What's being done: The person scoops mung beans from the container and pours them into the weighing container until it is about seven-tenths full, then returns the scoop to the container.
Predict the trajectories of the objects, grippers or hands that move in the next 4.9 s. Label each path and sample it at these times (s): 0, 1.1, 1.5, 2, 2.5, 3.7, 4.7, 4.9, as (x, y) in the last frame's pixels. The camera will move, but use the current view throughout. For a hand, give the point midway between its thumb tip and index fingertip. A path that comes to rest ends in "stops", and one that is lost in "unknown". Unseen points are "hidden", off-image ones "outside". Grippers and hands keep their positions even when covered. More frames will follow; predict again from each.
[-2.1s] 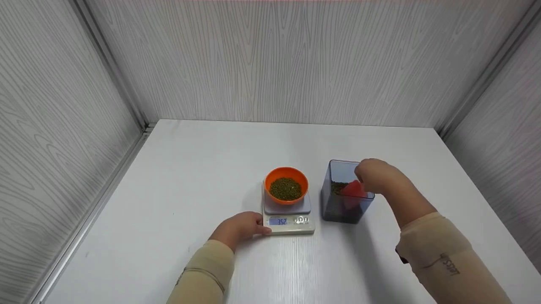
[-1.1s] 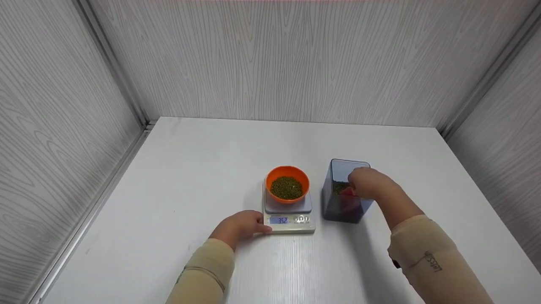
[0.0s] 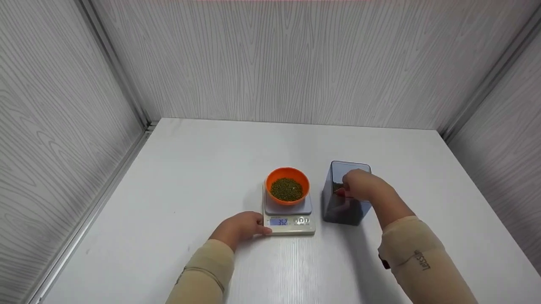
red plastic scoop: (342, 196) (351, 187) (353, 188) (355, 188) (358, 185) (359, 178) (322, 172) (319, 175)
right hand: (343, 190) (360, 183) (364, 184) (367, 185) (370, 184) (371, 179) (334, 171) (330, 172)

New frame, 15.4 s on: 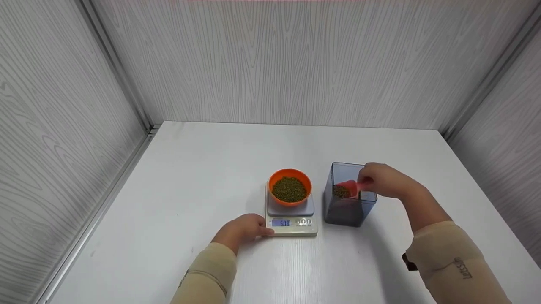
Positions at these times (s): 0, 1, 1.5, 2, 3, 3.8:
red plastic scoop: (349, 189) (355, 189) (360, 187) (361, 186) (345, 172) (327, 174)
right hand: (356, 183) (367, 184) (374, 184) (373, 186) (358, 170) (340, 170)

